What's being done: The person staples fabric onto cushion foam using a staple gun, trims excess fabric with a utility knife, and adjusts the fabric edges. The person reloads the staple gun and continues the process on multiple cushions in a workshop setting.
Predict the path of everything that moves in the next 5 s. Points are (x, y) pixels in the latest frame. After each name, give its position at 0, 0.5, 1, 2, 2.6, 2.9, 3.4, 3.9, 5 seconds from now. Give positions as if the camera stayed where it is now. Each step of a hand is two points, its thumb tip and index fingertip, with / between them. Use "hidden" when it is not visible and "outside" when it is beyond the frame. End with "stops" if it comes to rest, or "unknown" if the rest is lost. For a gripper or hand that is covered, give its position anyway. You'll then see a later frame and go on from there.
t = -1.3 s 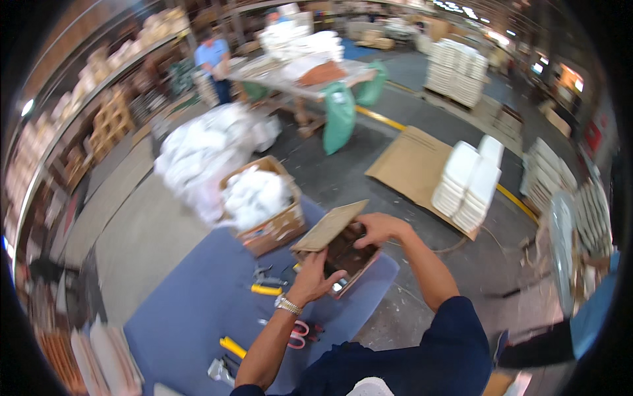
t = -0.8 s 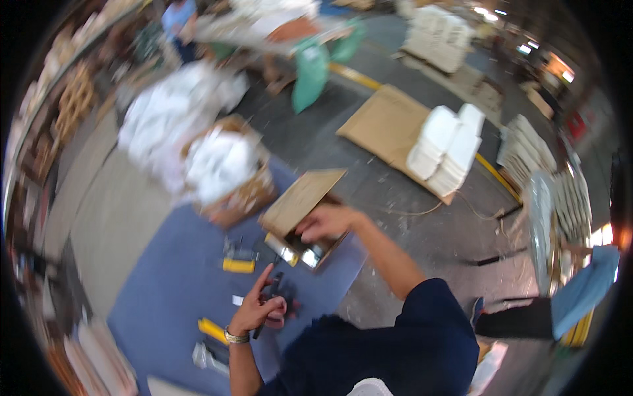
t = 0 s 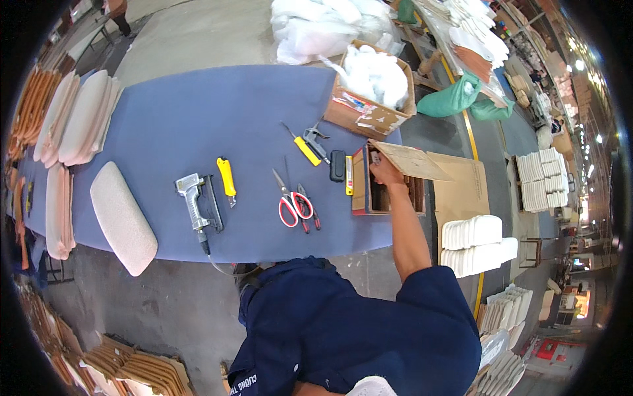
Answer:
wooden box lid: (410, 161) (404, 154) (414, 153) (404, 168) (400, 166) (397, 170) (394, 166) (398, 163) (393, 176)
white cigarette pack: hidden (379, 167) (389, 164) (379, 176) (378, 188) (373, 200) (390, 191) (391, 188) hidden
left hand: (229, 322)/(233, 321) (252, 344)/(256, 344) (245, 303)/(247, 301) (222, 290)/(227, 294) (232, 291)/(230, 279) (360, 207)/(361, 186) (378, 194)/(399, 181) (383, 192)/(406, 180) (320, 274)/(343, 244)
right hand: (371, 162)/(373, 151) (392, 173)/(394, 174) (402, 169)/(405, 162) (389, 184)/(394, 180) (399, 187)/(398, 182) (390, 191)/(384, 190) (402, 195)/(404, 190) (401, 193)/(404, 190) (432, 223)/(422, 216)

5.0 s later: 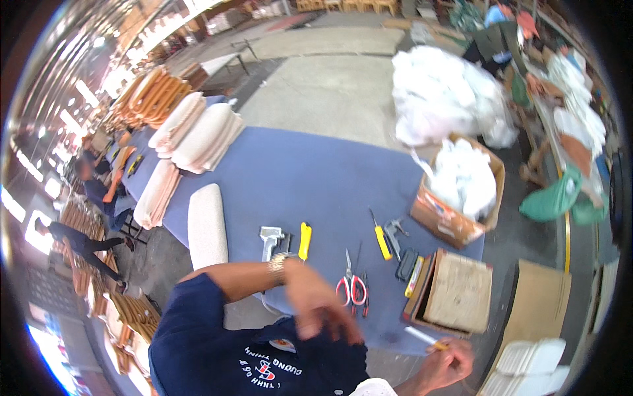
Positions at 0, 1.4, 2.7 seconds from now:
left hand: (314, 348)/(361, 338) (279, 366)/(285, 360) outside
right hand: (443, 355)/(441, 343) (288, 362)/(292, 360) (264, 380)/(269, 379)

